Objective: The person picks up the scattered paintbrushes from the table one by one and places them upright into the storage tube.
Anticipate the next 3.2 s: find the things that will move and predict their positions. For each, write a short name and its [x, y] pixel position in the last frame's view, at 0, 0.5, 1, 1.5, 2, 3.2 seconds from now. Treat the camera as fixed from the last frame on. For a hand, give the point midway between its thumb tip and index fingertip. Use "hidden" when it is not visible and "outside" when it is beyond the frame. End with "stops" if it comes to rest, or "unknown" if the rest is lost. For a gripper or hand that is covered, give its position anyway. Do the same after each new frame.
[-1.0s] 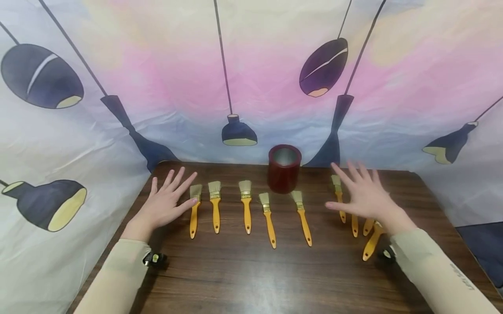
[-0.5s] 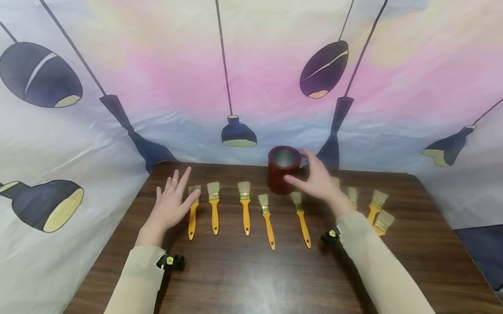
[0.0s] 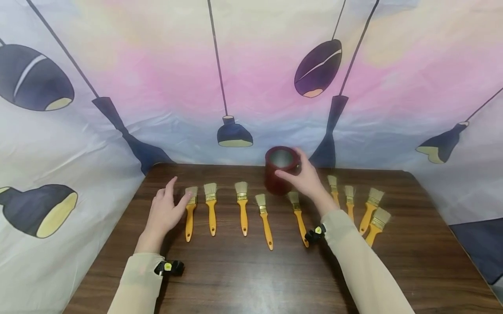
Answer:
dark red storage tube: [281, 171] [289, 179] [291, 182] stops
wide yellow-handled paintbrush: [190, 212] [190, 212] [191, 212] [190, 212] [197, 190] [284, 146]
narrow yellow-handled paintbrush: [300, 219] [304, 229] [307, 235] stops
left hand: [175, 185] [179, 194] [185, 202] [184, 206] [190, 185] [276, 142]
right hand: [279, 159] [287, 167] [290, 170] stops

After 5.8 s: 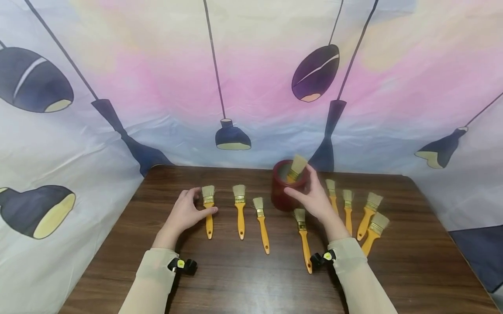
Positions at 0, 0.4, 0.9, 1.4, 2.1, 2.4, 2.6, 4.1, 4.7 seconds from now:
wide yellow-handled paintbrush: [209, 210] [208, 210] [203, 204] [206, 198] [220, 172] [240, 146] [259, 141] [286, 172] [286, 172]
left hand: [201, 199] [201, 205] [198, 204] [201, 197] [216, 169] [236, 144] [254, 135] [274, 158] [238, 164]

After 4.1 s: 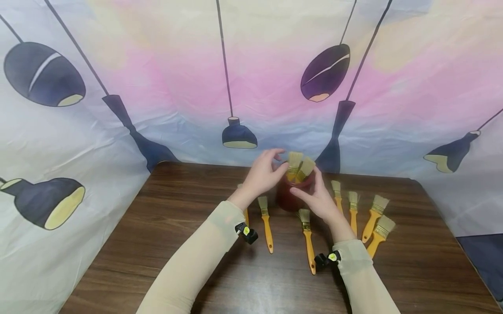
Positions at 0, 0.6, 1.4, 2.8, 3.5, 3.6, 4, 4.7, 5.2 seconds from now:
wide yellow-handled paintbrush: [246, 214] [246, 214] [245, 208] [234, 181] [259, 138] [265, 134] [290, 153] [295, 172] [294, 173]
left hand: [281, 157] [244, 163] [237, 196] [229, 178] [254, 136] [262, 134] [283, 146] [286, 161] [271, 162]

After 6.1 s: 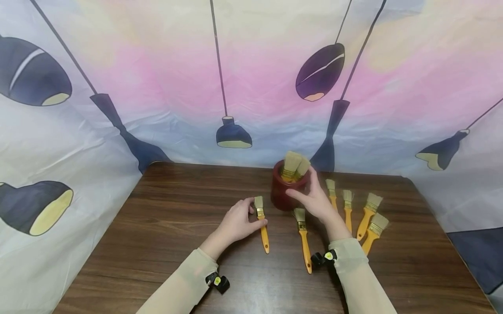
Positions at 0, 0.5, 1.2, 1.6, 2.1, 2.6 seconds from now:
narrow yellow-handled paintbrush: [263, 223] [252, 219] [244, 206] [237, 190] [252, 149] [277, 145]
left hand: [254, 212] [248, 216] [240, 203] [232, 186] [245, 147] [269, 141]

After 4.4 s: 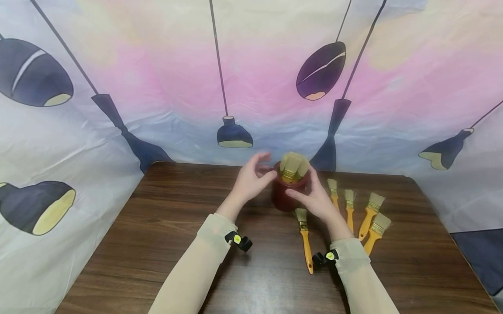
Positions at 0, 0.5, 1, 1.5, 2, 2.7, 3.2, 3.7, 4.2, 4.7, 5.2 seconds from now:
dark red storage tube: [291, 186] [285, 188] [277, 188] [272, 190] stops
wide yellow-handled paintbrush: [374, 236] [374, 236] [374, 236] [374, 236] [374, 236] [374, 239] [381, 236] [396, 229] [396, 209] [366, 184] [327, 161]
left hand: [267, 163] [267, 171] [268, 176] stops
right hand: [290, 175] [286, 178] [279, 182] [277, 183] [306, 183] [370, 223] [378, 226] [393, 221] [393, 208] [360, 182] [319, 159]

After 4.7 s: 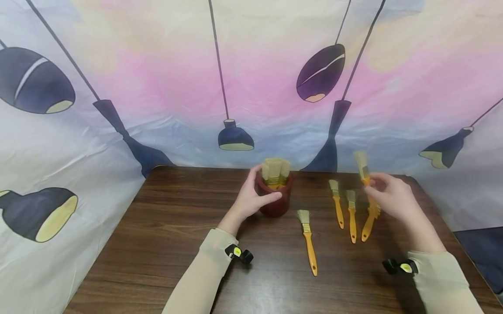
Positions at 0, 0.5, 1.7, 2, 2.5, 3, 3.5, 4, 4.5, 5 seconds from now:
wide yellow-handled paintbrush: [368, 184] [328, 162] [269, 182] stops
wide yellow-handled paintbrush: [371, 217] [371, 217] [371, 217] [371, 217] [371, 217] [371, 217] [374, 216] [380, 220] [382, 215] [376, 179]
right hand: [361, 182] [320, 160] [267, 177] [277, 174] [322, 179] [364, 207] [370, 215] [373, 216] [376, 211] [366, 174]

